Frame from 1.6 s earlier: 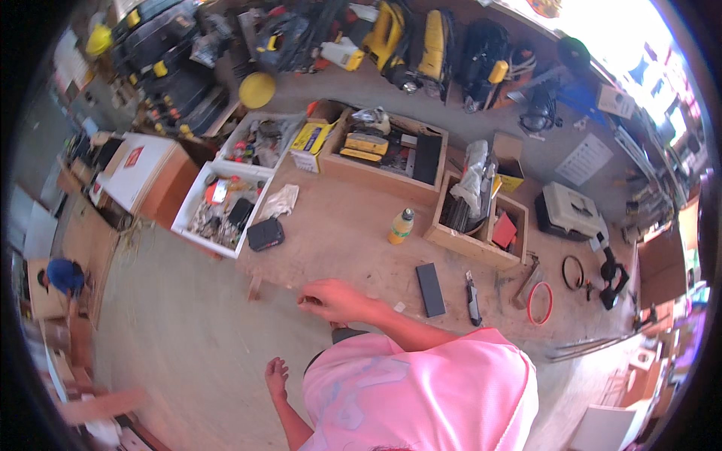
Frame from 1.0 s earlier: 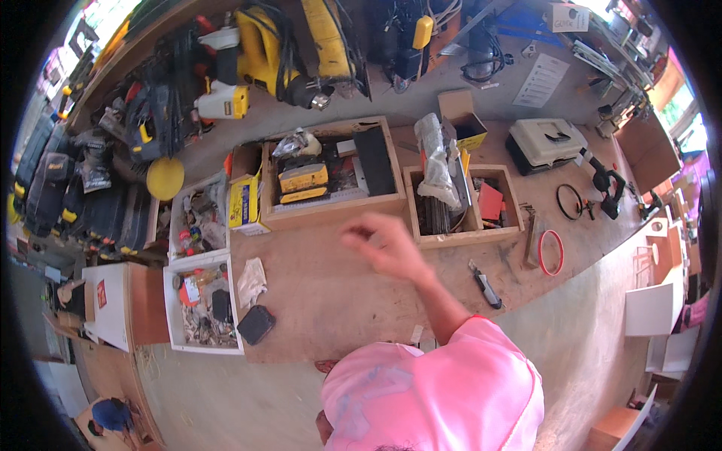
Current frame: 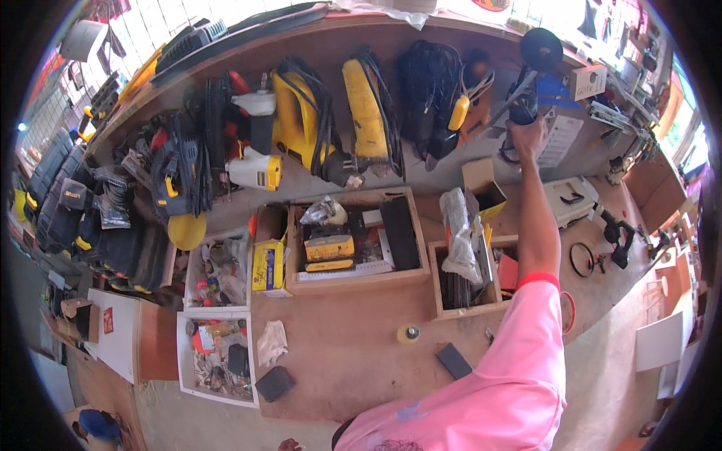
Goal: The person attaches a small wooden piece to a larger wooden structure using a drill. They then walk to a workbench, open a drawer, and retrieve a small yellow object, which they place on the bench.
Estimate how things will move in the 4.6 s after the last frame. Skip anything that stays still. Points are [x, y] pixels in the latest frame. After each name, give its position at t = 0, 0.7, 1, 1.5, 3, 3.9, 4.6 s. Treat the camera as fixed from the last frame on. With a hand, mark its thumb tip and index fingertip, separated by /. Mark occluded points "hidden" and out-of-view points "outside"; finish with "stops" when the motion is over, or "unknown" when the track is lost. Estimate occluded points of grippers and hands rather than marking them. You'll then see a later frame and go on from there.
black corded trim router: [523, 109] [563, 267] [555, 316] [460, 359] [343, 354] [342, 352] [352, 357]
flat black plastic case: [275, 383] [275, 383] [275, 383] [275, 383] [275, 383] [275, 383] [276, 368]
chunky black plastic case: [238, 360] [238, 360] [238, 360] [238, 360] [238, 360] [238, 360] [204, 355]
left hand: [294, 438]/[296, 435] [290, 441]/[291, 436] [285, 435]/[285, 431] [294, 432]/[296, 428] outside [234, 395]/[230, 385] [212, 365]/[195, 344]
right hand: [509, 120]/[535, 117] [595, 260]/[575, 242] [590, 318]/[566, 292] [490, 353]/[456, 331] [333, 354]/[344, 326] [313, 368]/[320, 348] [293, 373]/[292, 350]

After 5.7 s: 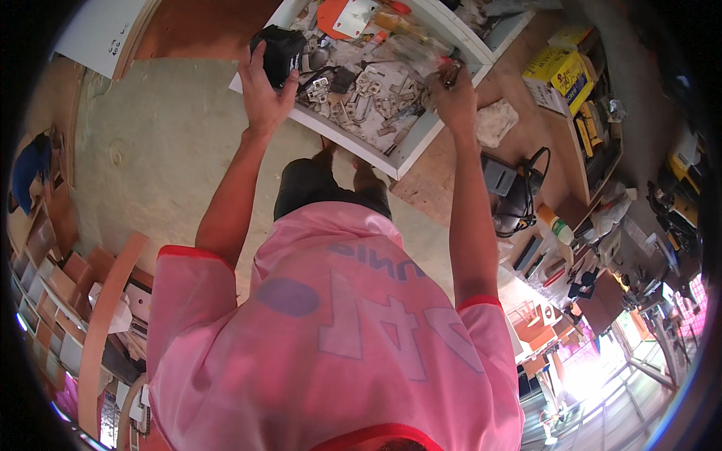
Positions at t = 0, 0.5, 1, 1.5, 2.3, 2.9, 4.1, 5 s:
chunky black plastic case: [279, 54] [281, 54] [282, 55] [283, 54] [283, 55] [287, 58] [295, 49] [295, 49]
white rectangular plate with holes: [355, 16] [355, 16] [355, 16] [355, 16] [355, 16] [355, 16] [355, 16] [361, 74]
clear Coca-Cola bottle: outside outside outside outside outside outside [342, 89] [362, 95]
clear bottle with amber residue: [406, 32] [406, 32] [406, 32] [406, 32] [340, 110] [347, 115] stops
small black power adapter: [342, 80] [341, 81] [392, 95] hidden hidden hidden hidden hidden
left hand: [296, 71]/[262, 42] [299, 71]/[269, 44] [299, 73]/[273, 45] [300, 73]/[275, 44] [298, 75]/[277, 48] [293, 83]/[282, 48] [335, 118]/[335, 69] [346, 97]/[353, 61]
right hand: [433, 80]/[442, 72] [356, 106]/[346, 76] [388, 122]/[379, 96] [362, 63]/[362, 51] [344, 121]/[365, 109] [503, 56]/[507, 57] [491, 59]/[497, 52] [498, 53]/[501, 51]

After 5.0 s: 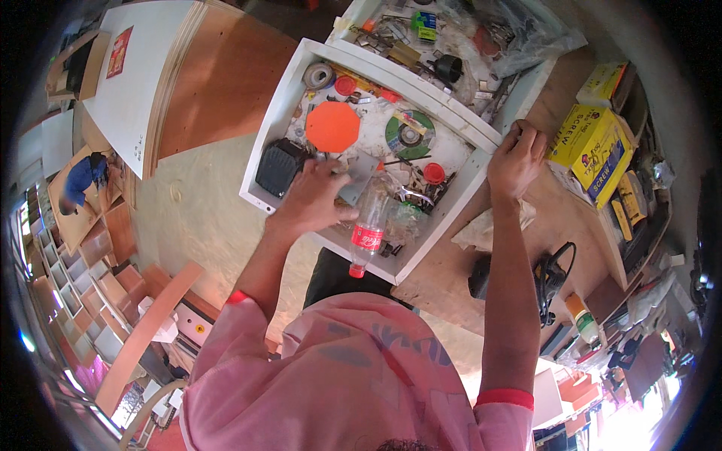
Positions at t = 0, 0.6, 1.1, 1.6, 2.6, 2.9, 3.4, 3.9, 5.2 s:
orange octagonal plate: [332, 126] [370, 187] [341, 172] [347, 144] stops
clear plastic bag: [536, 45] [536, 45] [536, 45] [536, 45] [536, 45] [536, 45] [536, 45] [536, 45] [503, 67]
small green and blue box: [425, 26] [425, 26] [425, 26] [425, 26] [425, 26] [425, 26] [425, 26] [448, 17] [434, 15]
left hand: [346, 201]/[350, 162] [359, 216]/[367, 192] [332, 179]/[329, 156] [330, 111]/[321, 86] [326, 111]/[317, 94] [353, 68]/[350, 54] [407, 33]/[422, 24] [419, 39]/[439, 21] [483, 65]/[480, 45]

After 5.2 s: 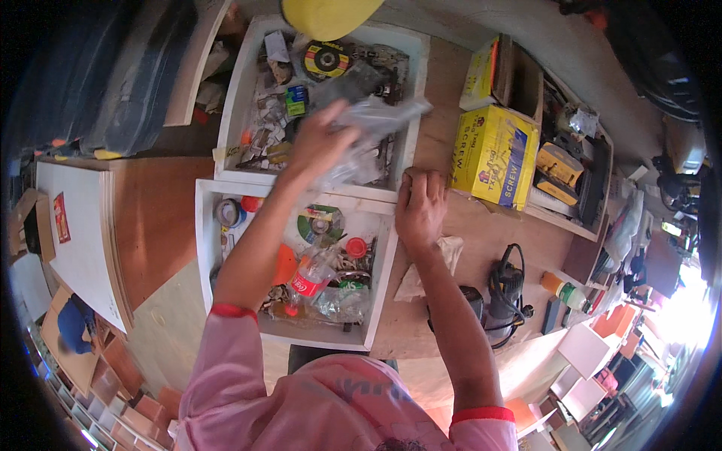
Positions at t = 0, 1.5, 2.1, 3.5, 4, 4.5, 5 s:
clear plastic bag: [370, 126] [311, 267] stops
worn sandpaper piece: [359, 81] [384, 164] [438, 84] stops
round abrasive grinding disc: [326, 60] [326, 60] [329, 56] [385, 83] stops
left hand: [353, 131]/[346, 109] [365, 179]/[362, 146] [354, 54]/[310, 25] [378, 170]/[373, 145] [306, 77]/[292, 63] [348, 90]/[356, 67] [290, 62]/[270, 50]

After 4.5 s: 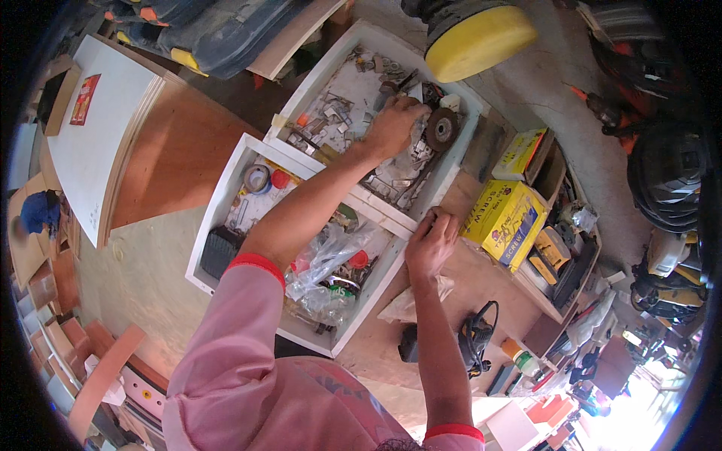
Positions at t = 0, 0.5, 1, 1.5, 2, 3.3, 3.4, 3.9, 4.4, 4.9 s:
yellow router bit: hidden hidden [355, 70] [347, 151] [278, 269] outside outside outside outside outside
left hand: [407, 121]/[423, 105] [365, 72]/[352, 53] [365, 77]/[359, 62] [330, 160]/[340, 138] [252, 276]/[265, 255] outside outside outside outside outside
right hand: [429, 216]/[434, 212] [431, 216]/[433, 214] [430, 217]/[433, 213] [429, 214]/[435, 209] [435, 204]/[439, 203] outside outside outside outside outside

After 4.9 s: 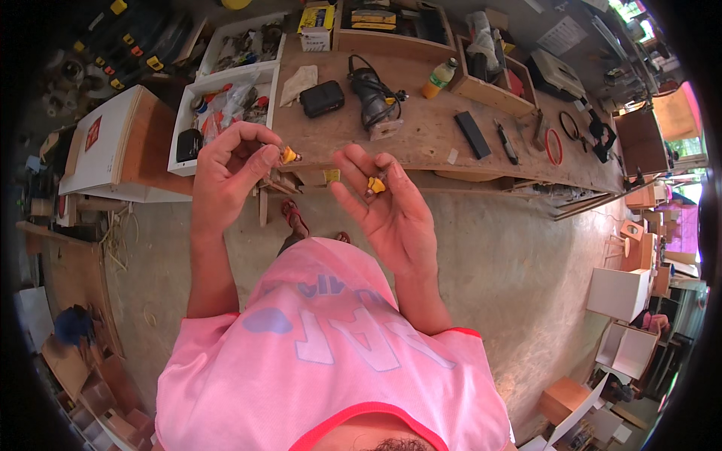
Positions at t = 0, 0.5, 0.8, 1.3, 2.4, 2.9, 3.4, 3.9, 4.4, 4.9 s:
yellow router bit: [289, 154] [278, 163] [274, 163] [276, 167] [280, 165] [283, 159] [283, 134] [284, 90] [317, 87] [312, 81]
yellow router bit: [376, 185] [381, 182] [446, 169] [490, 172] [482, 158] [462, 152] [436, 128] [392, 101] [362, 196] hidden
left hand: [274, 148]/[274, 143] [262, 157]/[260, 151] [257, 155]/[258, 149] [260, 158]/[262, 152] [266, 159]/[267, 153] [271, 153]/[272, 149] [273, 130]/[274, 129] [277, 88]/[277, 89] [310, 86]/[311, 84] [306, 89]/[306, 86]
right hand: [399, 167]/[378, 161] [399, 155]/[371, 151] [471, 145]/[435, 130] [519, 152]/[486, 121] [514, 139]/[485, 124] [491, 135]/[471, 135] [468, 111]/[443, 113] [411, 86]/[401, 99] [369, 183]/[364, 185] [381, 178]/[380, 179]

